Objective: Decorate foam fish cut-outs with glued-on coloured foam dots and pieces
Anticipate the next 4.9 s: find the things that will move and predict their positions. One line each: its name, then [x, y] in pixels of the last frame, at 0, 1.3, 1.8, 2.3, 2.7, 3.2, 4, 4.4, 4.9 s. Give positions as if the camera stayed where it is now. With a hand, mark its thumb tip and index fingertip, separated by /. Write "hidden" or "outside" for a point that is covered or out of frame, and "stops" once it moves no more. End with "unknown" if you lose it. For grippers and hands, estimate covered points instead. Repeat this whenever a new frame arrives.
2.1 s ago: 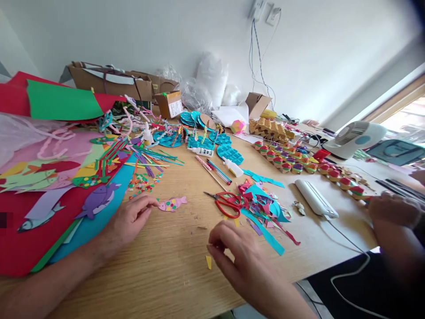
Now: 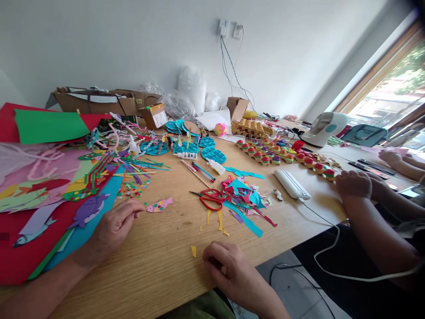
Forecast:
left hand: [135, 212]/[144, 212] [146, 182]/[150, 182] [158, 187]/[162, 188] [139, 182]/[142, 182] [132, 188]/[136, 189] [144, 178]/[147, 181] [130, 180]/[132, 183] stops
right hand: [213, 263]/[205, 268] [221, 270]/[216, 272] unknown

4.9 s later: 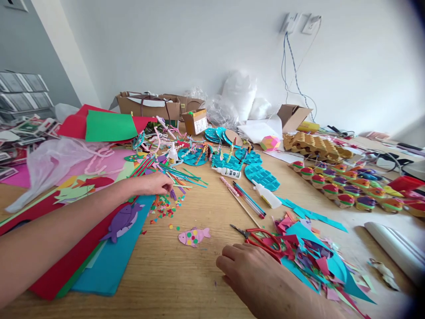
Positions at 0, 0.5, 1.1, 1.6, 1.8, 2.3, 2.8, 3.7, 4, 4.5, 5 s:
small green foam dot: hidden hidden hidden [191, 207] [195, 211] [199, 221] [199, 224] [199, 236] stops
left hand: [164, 192]/[168, 196] [164, 200]/[167, 204] [171, 190]/[168, 189] [194, 205]/[191, 202] [196, 209]/[194, 206] [200, 220]/[198, 216] [202, 224]/[199, 219] [172, 244]/[186, 245] [170, 244]/[187, 243] [172, 242]/[185, 244] [174, 240]/[186, 243]
right hand: [233, 275]/[226, 281] [234, 279]/[225, 285] [222, 246]/[216, 255] [197, 209]/[197, 210] [201, 212]/[199, 215] [206, 222]/[202, 225] [204, 225]/[201, 228] [206, 236]/[202, 239] stops

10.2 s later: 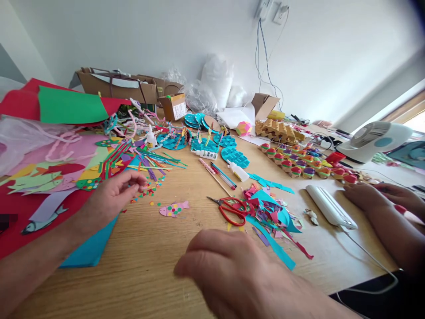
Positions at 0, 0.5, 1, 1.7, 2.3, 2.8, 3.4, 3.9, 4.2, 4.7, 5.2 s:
red-handled scissors: [229, 207] [229, 207] [229, 207] [229, 207] [233, 209] [247, 200] [306, 229] [276, 251] [275, 252] [323, 225] [277, 217]
red foam scrap: hidden hidden hidden hidden hidden hidden [241, 207] [248, 198] [253, 200] [257, 214] [259, 205]
left hand: [143, 185]/[146, 183] [136, 180]/[139, 182] [148, 178]/[154, 180] [183, 206]/[188, 209] [200, 247]/[206, 261] [210, 234]/[216, 244] [240, 208]/[238, 210] [246, 201]/[243, 202] [255, 204]/[248, 204] [260, 223]/[254, 225] [256, 215]/[261, 217]

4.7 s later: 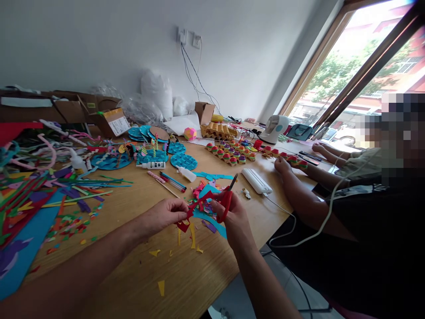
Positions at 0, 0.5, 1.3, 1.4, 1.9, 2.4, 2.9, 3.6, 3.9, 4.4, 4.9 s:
red-handled scissors: [227, 200] [201, 206] [186, 241] [183, 240] [183, 239] [198, 240] [196, 214] [183, 251] [179, 253] [181, 254] [183, 258]
red foam scrap: [192, 209] [194, 201] [183, 202] [182, 202] [182, 207] [175, 213] [177, 224] [161, 217] [162, 221] [166, 225] [165, 227]
left hand: [194, 217]/[191, 220] [192, 210]/[197, 210] [183, 202]/[179, 205] [182, 204]/[179, 207] [184, 206]/[181, 211] [177, 210]/[174, 214] [182, 222]/[179, 222] [163, 211]/[164, 216] [166, 216]/[163, 223] [171, 219]/[167, 226] [171, 222]/[166, 227]
right hand: [212, 200]/[217, 197] [197, 208]/[198, 207] [188, 225]/[175, 243] [185, 224]/[174, 244] [186, 223]/[174, 241] [193, 226]/[187, 244] [178, 219]/[187, 210] [171, 244]/[177, 253] [168, 241]/[176, 254] [169, 243]/[177, 257] [171, 247]/[181, 261]

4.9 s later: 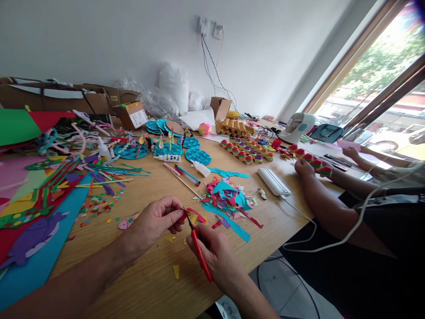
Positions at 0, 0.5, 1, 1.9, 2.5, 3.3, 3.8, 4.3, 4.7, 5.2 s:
red-handled scissors: [199, 247] [200, 248] [200, 249] [202, 251] [202, 252] [201, 255] stops
left hand: [190, 212]/[184, 217] [186, 213]/[183, 208] [190, 218]/[187, 224] [187, 215]/[186, 219] [188, 217]/[185, 221] [190, 220]/[186, 225] [187, 217]/[182, 223] [188, 221]/[185, 228] stops
right hand: [187, 236]/[197, 250] [187, 238]/[196, 252] [187, 239]/[195, 253] [189, 240]/[199, 252] [188, 245]/[201, 256] stops

